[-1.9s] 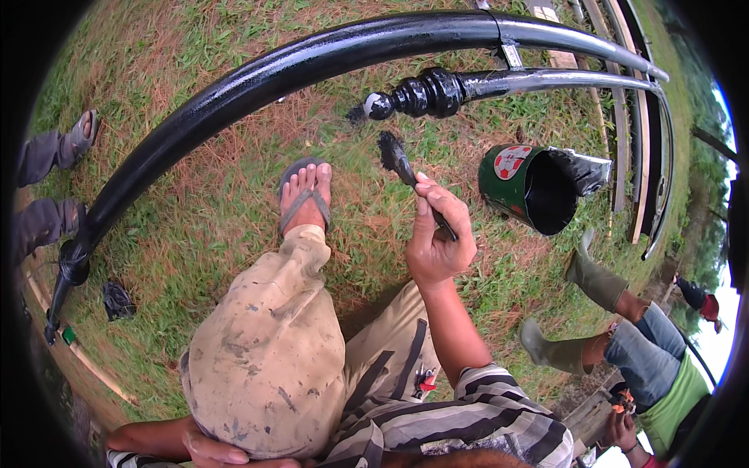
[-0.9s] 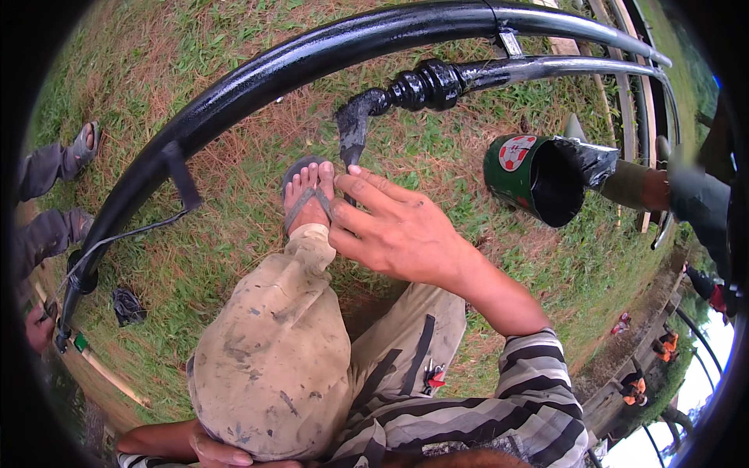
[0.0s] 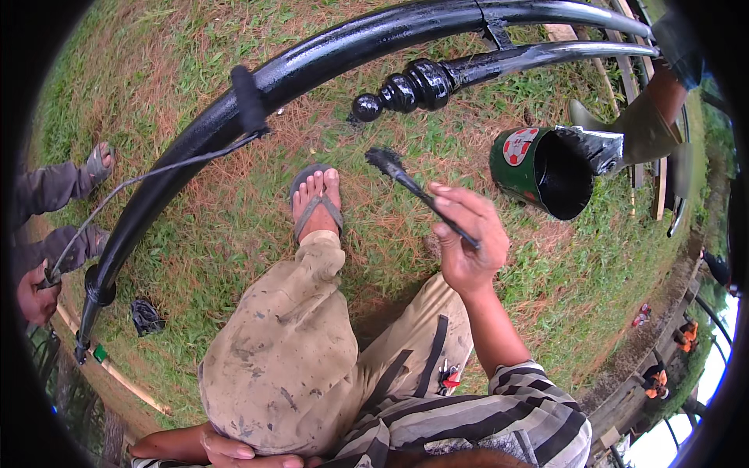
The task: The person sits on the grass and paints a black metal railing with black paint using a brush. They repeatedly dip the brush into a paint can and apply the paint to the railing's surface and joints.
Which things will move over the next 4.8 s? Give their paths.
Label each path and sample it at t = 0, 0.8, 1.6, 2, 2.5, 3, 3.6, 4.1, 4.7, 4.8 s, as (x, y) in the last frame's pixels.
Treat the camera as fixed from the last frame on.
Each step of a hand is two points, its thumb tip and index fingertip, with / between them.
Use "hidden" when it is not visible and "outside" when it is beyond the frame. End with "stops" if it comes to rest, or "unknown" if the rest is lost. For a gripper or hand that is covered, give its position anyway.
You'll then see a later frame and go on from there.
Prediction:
black paintbrush: (412, 187) (378, 105) (376, 112) (377, 102) (375, 98) (370, 101) (414, 159) (429, 164) (389, 87) (388, 90)
left hand: (280, 458)/(296, 460) (242, 455)/(260, 457) (249, 454)/(256, 457) (249, 457)/(258, 461) (252, 460)/(263, 464) (253, 461)/(262, 464) (271, 457)/(281, 459) (289, 456)/(299, 459) stops
right hand: (440, 215)/(443, 198) (394, 120)/(395, 100) (395, 116)/(394, 106) (410, 105)/(398, 93) (407, 75)/(390, 65) (410, 100)/(402, 91) (469, 174)/(468, 169) (466, 185)/(470, 179) (401, 104)/(406, 85) (401, 106)/(403, 90)

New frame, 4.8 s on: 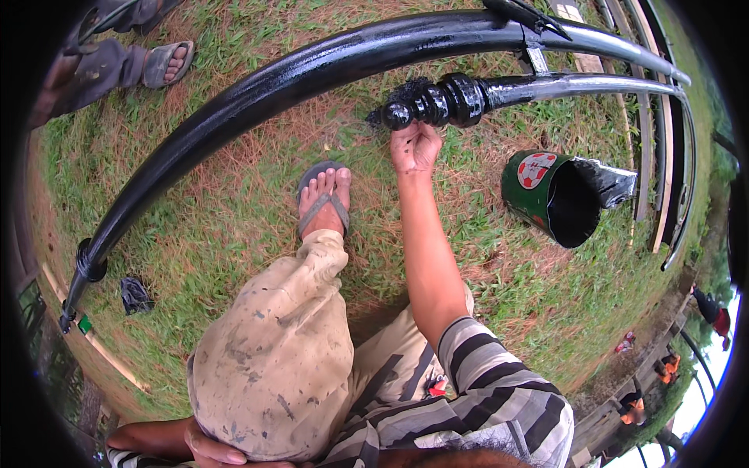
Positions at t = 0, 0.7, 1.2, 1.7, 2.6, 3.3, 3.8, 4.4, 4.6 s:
black paintbrush: (412, 94) (449, 164) (438, 113) (444, 153) (499, 214) (468, 176) (510, 156) (511, 175) (528, 188)
left hand: (276, 457)/(287, 461) (274, 453)/(286, 458) (224, 459)/(232, 463) (234, 439)/(244, 439) outside outside outside outside/(297, 466) (291, 467)/(305, 467)
right hand: (423, 112)/(427, 97) (489, 203)/(485, 202) (461, 139)/(452, 126) (477, 187)/(471, 179) (498, 244)/(492, 227) (484, 192)/(477, 184) (507, 169)/(511, 167) (518, 187)/(520, 181) (532, 217)/(531, 205)

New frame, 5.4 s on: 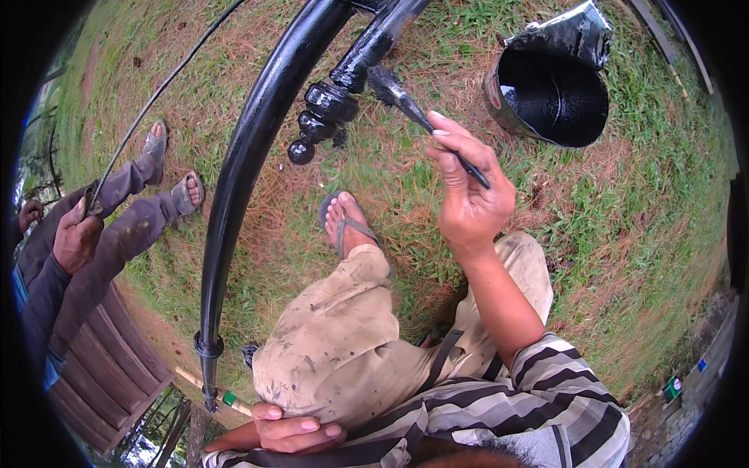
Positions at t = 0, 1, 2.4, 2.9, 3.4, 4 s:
black paintbrush: (418, 115) (452, 78) outside (298, 37) (318, 80) (345, 55)
left hand: (331, 432)/(344, 434) (314, 412)/(328, 408) (314, 420)/(331, 413) (330, 404)/(355, 416) (322, 410)/(339, 417) (325, 419)/(341, 416)
right hand: (436, 151)/(435, 137) (497, 96)/(488, 92) outside (314, 40)/(318, 23) (331, 66)/(333, 62) (328, 36)/(334, 22)

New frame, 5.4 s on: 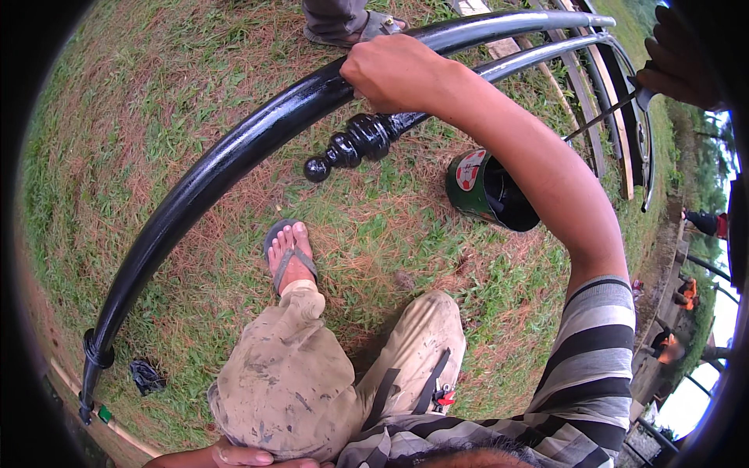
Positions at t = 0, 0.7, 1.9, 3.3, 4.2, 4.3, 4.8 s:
black paintbrush: hidden (433, 70) (503, 194) (520, 213) (398, 64) (381, 79) (311, 85)
left hand: outside/(305, 463) (250, 450)/(278, 450) outside/(297, 464) (268, 467)/(295, 462) (265, 409)/(306, 406) (275, 390)/(311, 378) (355, 294)/(376, 274)
right hand: (367, 86)/(371, 79) (429, 57)/(437, 58) (491, 199)/(495, 191) (527, 211)/(524, 204) (389, 64)/(395, 54) (380, 90)/(381, 75) (330, 99)/(339, 85)

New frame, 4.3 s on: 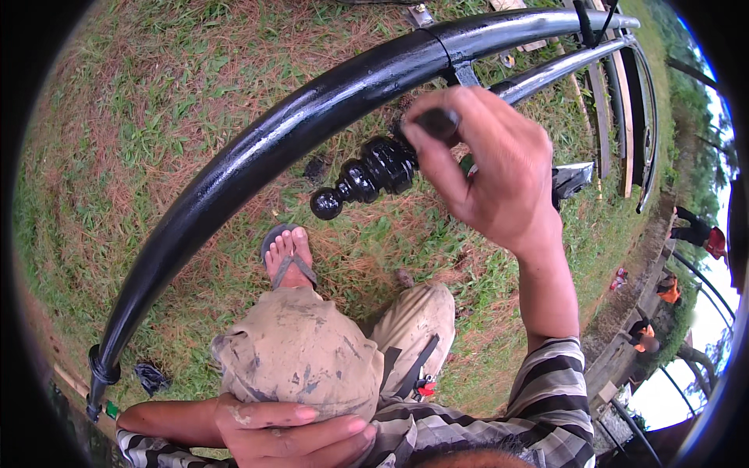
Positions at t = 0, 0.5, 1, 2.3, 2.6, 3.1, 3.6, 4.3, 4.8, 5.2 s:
black paintbrush: (428, 124) (326, 111) (413, 66) (440, 214) (411, 218) (444, 213) (467, 210) (369, 203) (337, 182) (391, 257)
left hand: (323, 451)/(351, 437) (399, 400)/(418, 382) (390, 402)/(411, 387) (389, 464)/(403, 456) outside outside outside outside outside outside
right hand: (424, 137)/(430, 119) (353, 134)/(367, 119) (397, 77)/(400, 66) (441, 265)/(447, 259) (422, 239)/(422, 231) (446, 236)/(451, 229) (461, 231)/(473, 223) (399, 217)/(392, 211) (363, 191)/(352, 179) (423, 275)/(432, 266)

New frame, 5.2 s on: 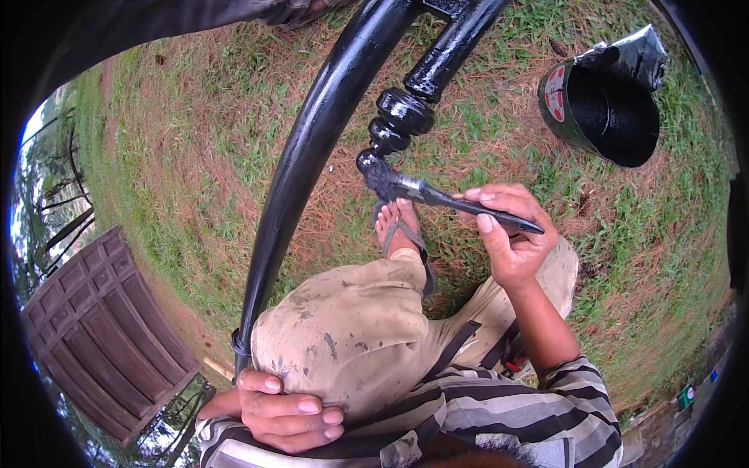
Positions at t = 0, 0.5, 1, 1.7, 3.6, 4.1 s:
black paintbrush: (431, 195) (323, 194) (446, 85) (423, 104) (491, 140) (515, 100)
left hand: (312, 428)/(333, 428) (303, 433)/(317, 433) (294, 436)/(309, 434) (276, 426)/(286, 424) (298, 413)/(306, 407) (298, 409)/(310, 411)
right hand: (478, 211)/(481, 198) (339, 245)/(336, 235) (476, 100)/(469, 94) (443, 109)/(433, 107) (522, 159)/(528, 147) (520, 153)/(532, 141)

